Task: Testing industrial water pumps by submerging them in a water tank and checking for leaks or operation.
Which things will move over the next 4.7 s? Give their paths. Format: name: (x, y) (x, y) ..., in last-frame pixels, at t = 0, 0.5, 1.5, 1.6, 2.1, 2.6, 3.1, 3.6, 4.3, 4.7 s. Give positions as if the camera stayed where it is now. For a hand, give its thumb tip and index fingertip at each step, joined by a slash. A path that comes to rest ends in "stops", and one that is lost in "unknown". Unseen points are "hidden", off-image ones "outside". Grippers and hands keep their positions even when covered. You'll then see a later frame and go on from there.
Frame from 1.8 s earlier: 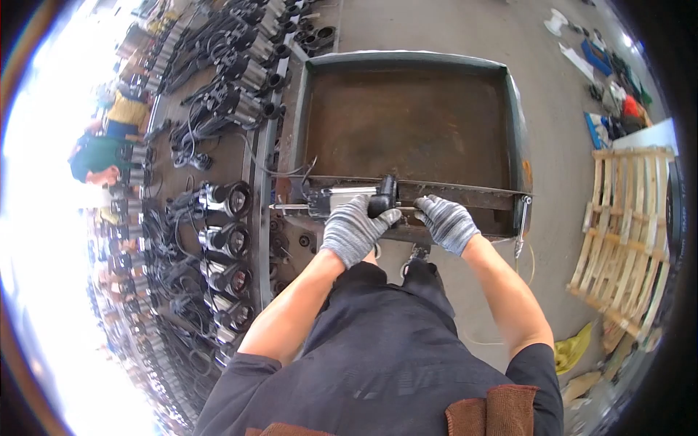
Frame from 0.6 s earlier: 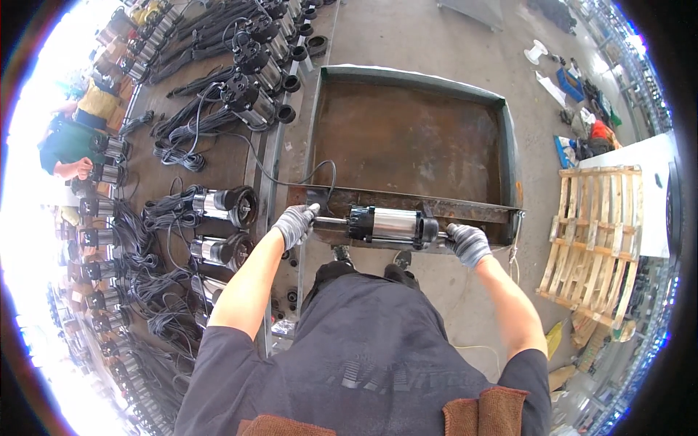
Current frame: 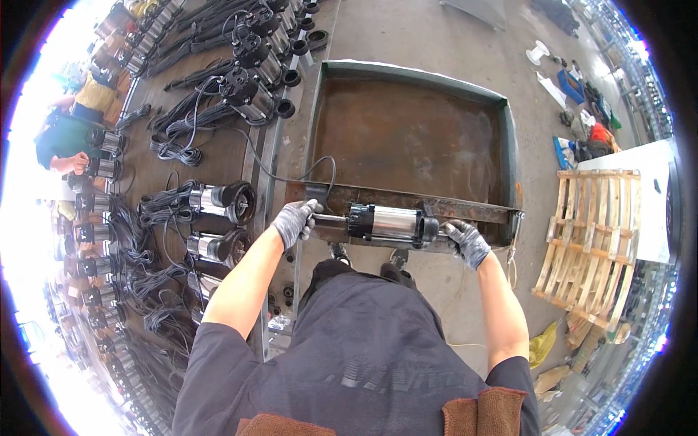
steel and black water pump: (392, 223) (393, 225) (403, 226) (390, 224) (393, 224) (392, 225) (397, 224) (404, 223) (437, 224) (430, 222)
metal socket tube: (326, 218) (327, 219) (338, 216) (325, 219) (327, 218) (304, 198) (321, 193) hidden hidden hidden
metal T-handle air fitting: (446, 231) (447, 235) (456, 240) (447, 232) (448, 233) (449, 234) (452, 227) (489, 249) hidden hidden
left hand: (318, 201)/(324, 210) (321, 200)/(320, 211) (325, 204)/(330, 204) (313, 217)/(314, 208) (318, 200)/(318, 210) (286, 194)/(289, 204) (317, 183)/(312, 174) (309, 181)/(322, 196) (364, 171)/(385, 180) (355, 174)/(376, 183)
right hand: (447, 226)/(445, 229) (450, 238)/(446, 233) (455, 235)/(451, 231) (440, 238)/(443, 241) (450, 227)/(451, 228) (452, 234)/(445, 220) (462, 231)/(459, 226) (500, 236)/(501, 238) (457, 223)/(460, 223) (452, 220)/(454, 218)

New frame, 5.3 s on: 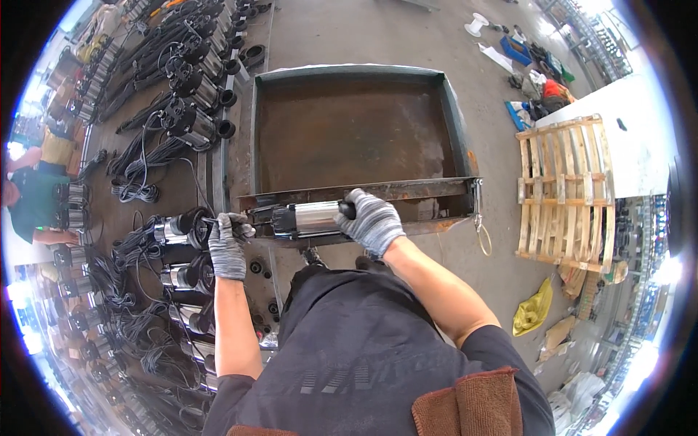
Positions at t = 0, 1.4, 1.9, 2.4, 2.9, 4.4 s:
steel and black water pump: (316, 219) (259, 211) (159, 190) (162, 188) (184, 180) (184, 178)
left hand: (224, 212)/(236, 215) (131, 167)/(142, 166) (129, 190)/(133, 189) (148, 207)/(141, 199) (198, 160)/(194, 158) (283, 145)/(276, 160)
right hand: (341, 214)/(353, 203) (357, 190)/(348, 185) (190, 164)/(205, 169) (190, 152)/(209, 154) (407, 153)/(413, 155) (426, 141)/(433, 152)

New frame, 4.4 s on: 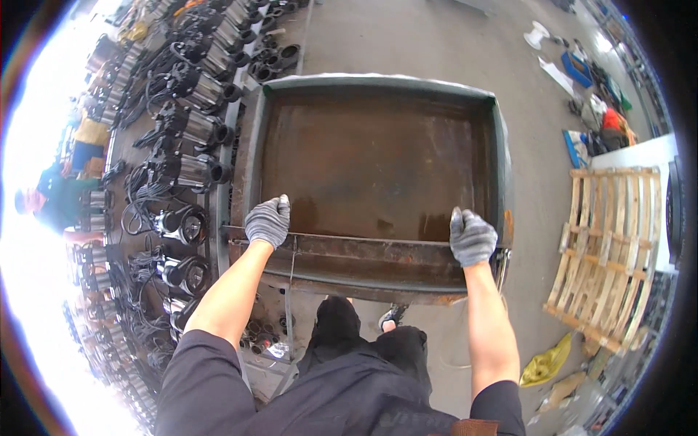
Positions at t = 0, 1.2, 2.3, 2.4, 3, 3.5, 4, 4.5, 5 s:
steel and black water pump: (183, 169) (183, 169) (183, 169) (183, 169) (183, 169) (184, 166) (182, 166) (326, 122) (356, 109)
rusty metal water tank: (376, 185) (379, 96) (380, 77) (381, 77) (379, 74) (386, 72) stops
left hand: (285, 194)/(280, 206) (314, 83)/(304, 100) (318, 60)/(308, 77) (317, 61)/(307, 77) (317, 57)/(307, 68) (158, 166)/(167, 172) (138, 163)/(157, 169) (246, 70)/(263, 79) (279, 98)/(298, 106)
right hand: (458, 210)/(465, 222) (470, 82)/(477, 95) (461, 60)/(469, 76) (460, 61)/(468, 77) (467, 66)/(468, 72) (472, 213)/(469, 222) (451, 177)/(449, 187) (351, 132)/(358, 119) (403, 91)/(395, 84)

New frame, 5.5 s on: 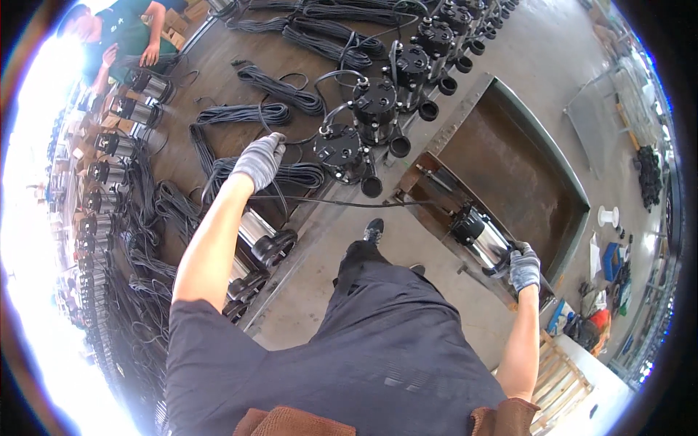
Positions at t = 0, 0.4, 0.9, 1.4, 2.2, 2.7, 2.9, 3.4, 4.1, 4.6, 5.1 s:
steel and black water pump: (483, 241) (487, 243) (488, 242) (486, 243) (469, 230) (459, 220) (473, 230) (539, 283) (539, 283) (539, 283) (471, 227)
metal T-handle air fitting: hidden hidden hidden hidden hidden hidden (519, 311) (509, 306) (508, 284) (494, 269) (494, 262)
coiled black power cable: (273, 174) (260, 168) (170, 134) (247, 133) (272, 152) stops
left hand: (286, 150)/(284, 141) (282, 179)/(284, 156) (144, 123)/(145, 121) (254, 138)/(244, 140) (453, 231)/(446, 204) (448, 222)/(438, 196) (460, 229)/(452, 201) (548, 376)/(565, 349) (557, 364)/(571, 332) (529, 390)/(541, 367) (444, 216)/(438, 184)
right hand: (517, 248)/(513, 243) (519, 254)/(514, 245) (519, 251)/(514, 246) (521, 252)/(514, 245) (504, 247)/(503, 248) (526, 313)/(522, 320) (531, 309)/(530, 316) (524, 303)/(519, 308) (506, 291)/(511, 297) (495, 275)/(496, 271) (496, 266)/(496, 261)

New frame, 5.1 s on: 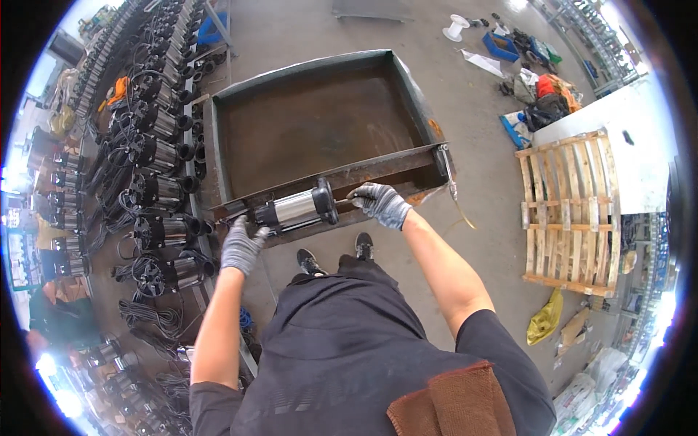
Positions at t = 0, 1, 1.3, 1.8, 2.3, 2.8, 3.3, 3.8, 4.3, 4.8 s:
left hand: (267, 228)/(245, 214) (287, 223)/(263, 218) (285, 224)/(262, 221) stops
right hand: (354, 201)/(351, 197) (356, 187)/(361, 193) (361, 193)/(360, 202) (362, 181)/(355, 188) (347, 188)/(358, 197) (355, 199)/(359, 201) (363, 201)/(357, 192) (357, 198)/(353, 195) (354, 186)/(358, 201) (443, 180)/(459, 178)

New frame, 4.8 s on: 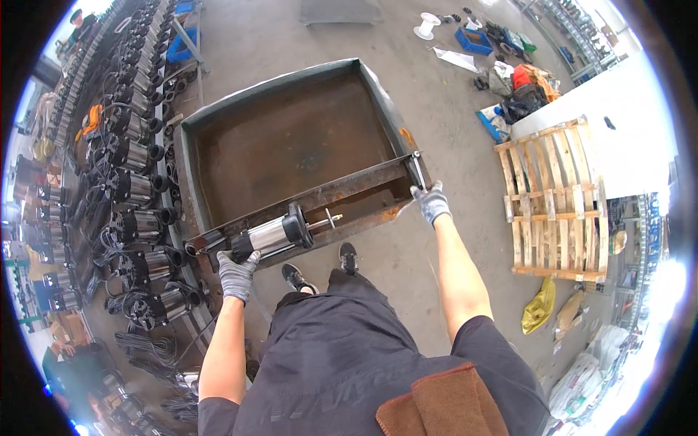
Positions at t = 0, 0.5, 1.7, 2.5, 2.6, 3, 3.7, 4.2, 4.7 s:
steel and black water pump: (270, 234) (272, 236) (273, 235) (275, 235) (281, 234) (287, 233) (290, 231) stops
metal socket tube: (213, 243) (213, 243) (213, 243) (213, 243) (213, 243) (214, 246) (216, 251) (224, 258) (229, 255)
air nozzle with yellow hose: (420, 174) (392, 203) (349, 224) (421, 177) (424, 176) (403, 184) stops
left hand: (256, 253)/(235, 251) (259, 253)/(236, 251) (260, 254)/(237, 253) (262, 254)/(239, 252) (259, 253)/(241, 251) (213, 253)/(205, 244) (219, 258)/(213, 254) (225, 259)/(225, 260) (231, 260)/(232, 256)
right hand: (416, 187)/(431, 183) (378, 176)/(380, 177) (346, 205)/(344, 209) (414, 159)/(422, 159) (416, 157)/(424, 155) (346, 184)/(352, 174) (296, 203)/(298, 196) stops

